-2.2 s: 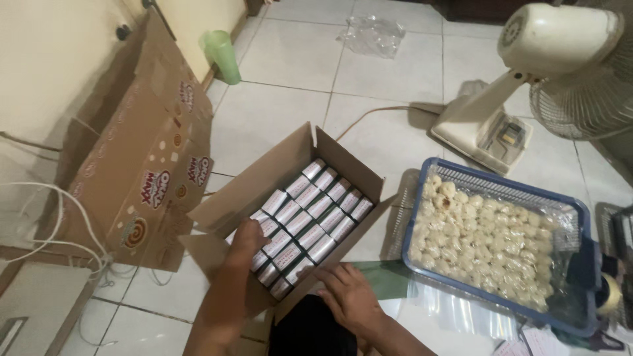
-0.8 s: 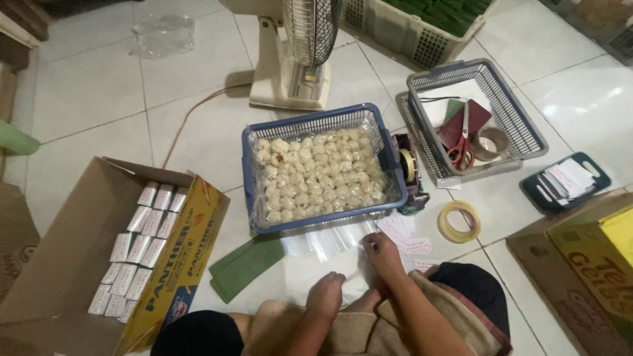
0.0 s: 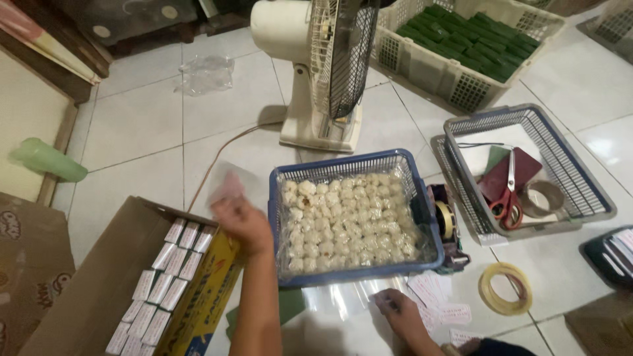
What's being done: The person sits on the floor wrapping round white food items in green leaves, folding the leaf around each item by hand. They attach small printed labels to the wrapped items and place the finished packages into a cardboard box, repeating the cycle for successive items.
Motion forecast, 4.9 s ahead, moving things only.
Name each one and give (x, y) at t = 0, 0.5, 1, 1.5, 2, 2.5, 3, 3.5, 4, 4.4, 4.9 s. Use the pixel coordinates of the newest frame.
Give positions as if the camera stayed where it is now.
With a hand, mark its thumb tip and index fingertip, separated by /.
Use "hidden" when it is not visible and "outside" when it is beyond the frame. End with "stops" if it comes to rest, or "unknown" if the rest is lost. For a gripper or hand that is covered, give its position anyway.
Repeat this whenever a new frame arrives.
translucent white wrapping sheet: (231, 186) (307, 199) (303, 214) (348, 266) (334, 263) (331, 272) (341, 286) (356, 309) (366, 294) (327, 309) hidden
round white food item: (305, 203) (307, 207) (303, 217) (346, 271) (326, 279) (321, 290) (342, 289) (359, 309) (372, 294) (332, 307) hidden
green leaf wrapper: (287, 306) (287, 306) (287, 306) (287, 306) (287, 306) (287, 306) (287, 306) (287, 306) (262, 316) (273, 350) (328, 313)
left hand: (236, 196)/(231, 189) (313, 211)/(307, 202) (319, 221)/(314, 219) (337, 280)/(339, 273) (320, 282)/(320, 254) (338, 295)/(331, 272) (352, 291)/(344, 276) (305, 303)/(298, 288) (258, 302)/(252, 304) (290, 293)/(310, 290) (338, 282)/(337, 270)
right hand: (375, 298)/(376, 294) (367, 312)/(366, 305) (364, 306)/(367, 302) (353, 281)/(356, 263) (338, 312)/(332, 295) (334, 323)/(340, 288) (362, 291)/(363, 273) (360, 295)/(353, 294) (370, 301)/(371, 286) (334, 313)/(333, 296) (348, 306)/(346, 295)

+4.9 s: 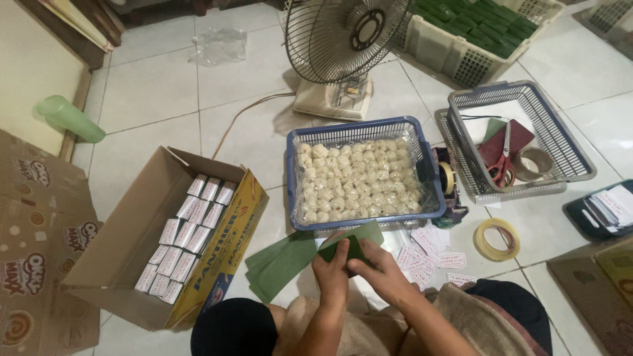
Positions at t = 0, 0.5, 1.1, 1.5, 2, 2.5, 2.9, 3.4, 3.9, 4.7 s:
green leaf wrapper: (348, 246) (358, 235) (353, 269) (373, 250) (346, 259) (340, 262) (329, 260) (351, 260) (359, 262) (345, 277)
clear plastic sheet: hidden hidden (340, 250) (333, 256) (330, 252) (296, 256) (315, 264) (346, 259) (351, 267) (335, 286)
left hand: (346, 240)/(344, 232) (354, 251)/(353, 235) (353, 266)/(348, 259) (331, 251)/(312, 251) (318, 249)/(316, 252) (271, 259)/(269, 256) (310, 261)/(311, 260) (348, 261)/(343, 245) (353, 268)/(345, 244) (336, 280)/(334, 268)
right hand: (355, 262)/(352, 253) (356, 261)/(362, 238) (356, 278)/(363, 264) (372, 255)/(382, 240) (346, 271)/(343, 241) (339, 266)/(334, 244) (342, 258)/(347, 244) (360, 260)/(357, 253) (362, 272)/(363, 265) (420, 245)/(428, 240)

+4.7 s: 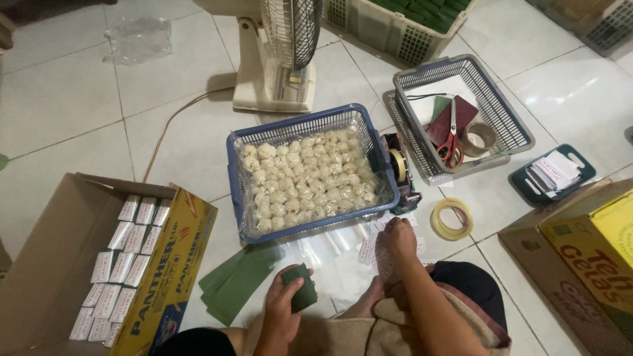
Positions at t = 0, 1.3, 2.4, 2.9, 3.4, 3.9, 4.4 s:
green leaf wrapper: (299, 287) (296, 283) (291, 281) (296, 278) (296, 274) (330, 278) (334, 274)
clear plastic sheet: (299, 287) (296, 284) (289, 283) (294, 280) (294, 277) (330, 279) (334, 274)
small printed label: hidden hidden (323, 266) (302, 274) (298, 268) hidden hidden
left hand: (300, 281)/(297, 267) (299, 277)/(292, 261) (295, 278)/(281, 253) (302, 275)/(285, 249) (295, 279)/(283, 249) (315, 269)/(318, 265) (319, 268)/(320, 263)
right hand: (381, 229)/(388, 222) (380, 219)/(381, 216) (329, 268)/(326, 252) (311, 269)/(311, 258) (307, 298)/(304, 262) (354, 243)/(360, 215) (407, 186)/(405, 189)

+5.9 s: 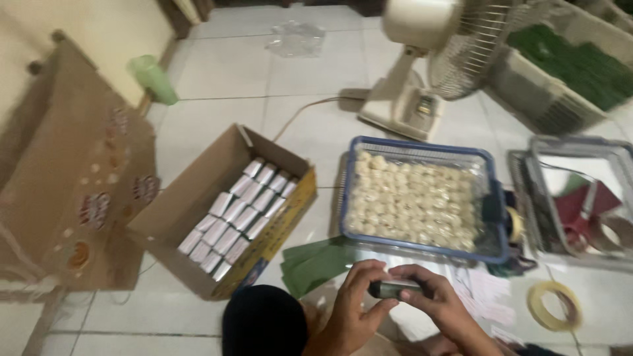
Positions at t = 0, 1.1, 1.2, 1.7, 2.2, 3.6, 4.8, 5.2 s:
green leaf wrapper: (398, 289) (196, 240) (197, 241) hidden hidden hidden hidden hidden
translucent white wrapping sheet: hidden hidden hidden hidden (392, 309) (381, 304) (372, 141) (368, 167)
left hand: (392, 304)/(385, 281) (216, 237)/(211, 228) (216, 237)/(211, 224) (246, 208)/(214, 191) (386, 290)/(384, 290) (395, 316)/(395, 312) (367, 156)/(375, 136) (360, 151)/(358, 142)
right hand: (403, 295)/(394, 276) (277, 292)/(267, 264) (278, 293)/(267, 265) (286, 306)/(270, 272) (463, 293)/(459, 285) (424, 283)/(421, 277) (410, 291)/(411, 288) (402, 303)/(400, 297)

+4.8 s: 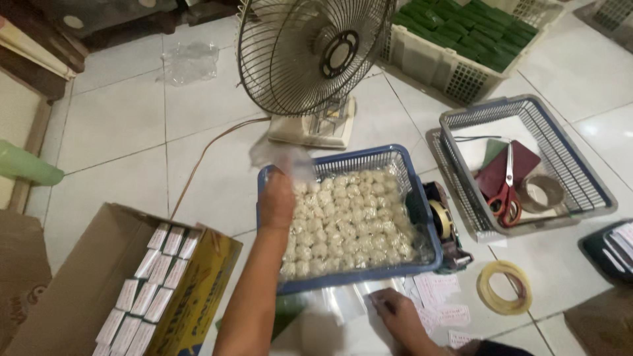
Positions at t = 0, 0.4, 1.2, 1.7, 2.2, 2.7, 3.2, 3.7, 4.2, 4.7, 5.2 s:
translucent white wrapping sheet: (283, 160) (295, 184) (291, 193) (333, 279) (351, 274) (328, 280) (336, 290) (349, 295) (355, 296) (363, 302) (339, 319)
round white food item: hidden hidden (294, 200) (334, 288) (338, 284) (320, 299) (331, 300) (352, 296) (359, 297) (350, 305) (338, 317)
green leaf wrapper: (287, 311) (287, 311) (287, 311) (287, 311) (287, 311) (287, 311) (287, 311) (287, 311) (262, 314) (255, 347) (337, 337)
left hand: (284, 177)/(286, 153) (281, 170)/(278, 160) (308, 206)/(305, 197) (347, 288)/(340, 271) (331, 294)/(328, 263) (337, 303)/(312, 274) (343, 305)/(340, 285) (316, 313)/(302, 297) (250, 304)/(247, 304) (261, 307)/(270, 297) (311, 302)/(331, 287)
right hand: (372, 299)/(374, 293) (370, 311)/(367, 304) (363, 317)/(362, 309) (359, 306)/(365, 276) (343, 317)/(349, 291) (352, 298)/(359, 276) (344, 324)/(348, 296) (365, 300)/(361, 285) (368, 308)/(368, 291) (356, 305)/(352, 288) (342, 317)/(340, 302)

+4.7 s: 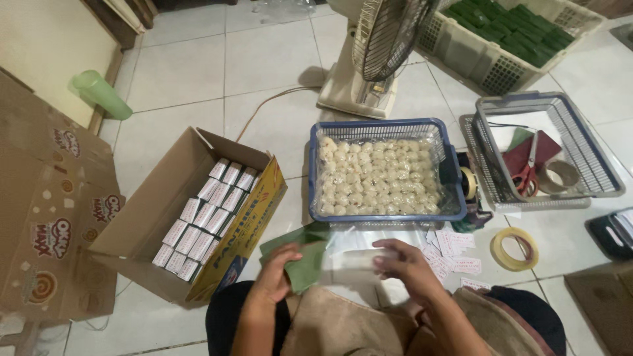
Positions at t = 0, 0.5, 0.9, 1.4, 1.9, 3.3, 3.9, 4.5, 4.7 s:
translucent white wrapping sheet: (387, 257) (368, 263) hidden hidden hidden hidden hidden hidden hidden
green leaf wrapper: (304, 264) (380, 256) (383, 255) (392, 245) (384, 273) (384, 260) (371, 265) (371, 284) (375, 285)
clear plastic sheet: hidden hidden hidden hidden (360, 249) (374, 257) (362, 263) (359, 287) (362, 289)
left hand: (297, 249)/(304, 243) (346, 245)/(363, 237) (375, 254)/(368, 243) (372, 264)/(371, 235) (373, 275)/(361, 258) (369, 261)/(359, 248) (362, 266)/(357, 251) (361, 281)/(364, 270) (365, 282)/(365, 267)
right hand: (380, 260)/(376, 248) (369, 264)/(368, 253) (377, 271)/(377, 258) (380, 274)/(389, 251) (381, 281)/(393, 269) (385, 258)/(390, 250) (372, 264)/(373, 261) (431, 248)/(440, 244) (431, 249)/(438, 246)

